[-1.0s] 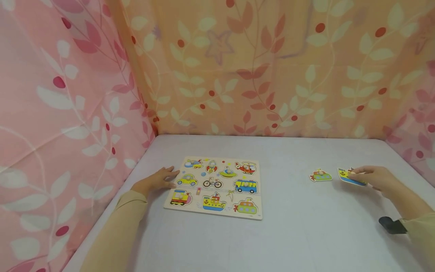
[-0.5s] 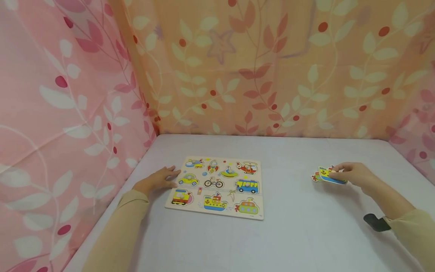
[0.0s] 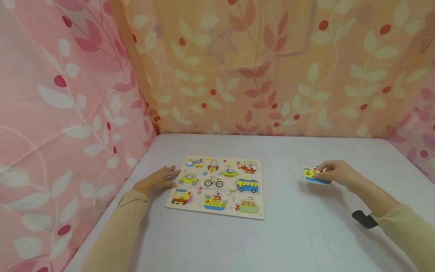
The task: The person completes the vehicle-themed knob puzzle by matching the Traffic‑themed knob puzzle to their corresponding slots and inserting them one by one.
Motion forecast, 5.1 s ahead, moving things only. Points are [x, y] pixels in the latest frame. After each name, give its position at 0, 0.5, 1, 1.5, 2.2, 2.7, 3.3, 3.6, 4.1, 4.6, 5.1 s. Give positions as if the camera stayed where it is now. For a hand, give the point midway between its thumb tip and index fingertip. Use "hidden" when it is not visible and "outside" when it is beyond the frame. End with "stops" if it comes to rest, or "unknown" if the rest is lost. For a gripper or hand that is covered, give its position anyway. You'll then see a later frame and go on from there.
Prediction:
yellow and blue ship puzzle piece: [317, 176] [301, 179] [291, 178] [277, 181] [262, 187] [250, 190] [236, 199] [232, 201] [221, 203] [215, 202] [215, 202]
right hand: [315, 175] [299, 180] [288, 179] [275, 181] [260, 187] [250, 191] [235, 198] [230, 199] [219, 202] [213, 203] [240, 188]

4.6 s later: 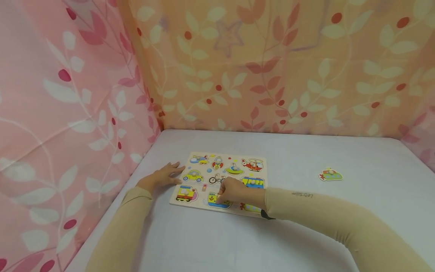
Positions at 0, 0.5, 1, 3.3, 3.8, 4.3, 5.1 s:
green submarine puzzle piece: [331, 175] [331, 175] [331, 175] hidden hidden [308, 178] [304, 179]
right hand: [218, 202] [245, 187] [289, 176] unknown

